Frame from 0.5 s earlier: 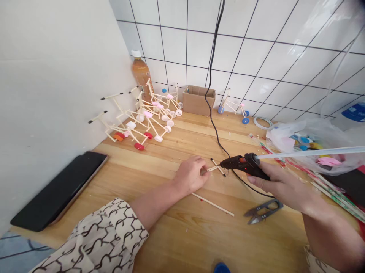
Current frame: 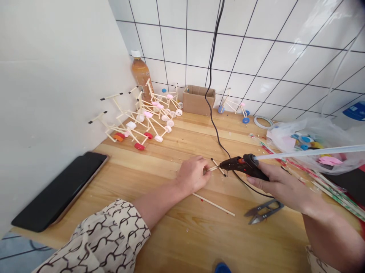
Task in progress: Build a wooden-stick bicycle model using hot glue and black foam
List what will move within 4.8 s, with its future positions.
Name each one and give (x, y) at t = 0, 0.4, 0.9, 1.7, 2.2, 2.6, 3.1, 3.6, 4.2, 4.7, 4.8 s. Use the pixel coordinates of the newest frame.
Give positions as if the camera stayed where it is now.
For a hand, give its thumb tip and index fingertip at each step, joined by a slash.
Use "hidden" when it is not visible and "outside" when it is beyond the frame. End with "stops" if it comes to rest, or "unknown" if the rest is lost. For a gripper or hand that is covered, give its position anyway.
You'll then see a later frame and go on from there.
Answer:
black hot glue gun: (243, 165) (242, 165) (243, 165) (242, 163) (244, 165) (245, 163) (257, 145) (260, 133) (241, 130) (238, 133) (238, 133)
right hand: (246, 176)/(239, 170) (246, 178)/(240, 172) (247, 177)/(241, 172) (246, 176)/(243, 174) (247, 177)/(243, 173) (248, 176)/(240, 167) (259, 157)/(256, 160) (256, 143)/(259, 143) (240, 137)/(243, 135) (228, 164)/(228, 168) (226, 170)/(225, 173)

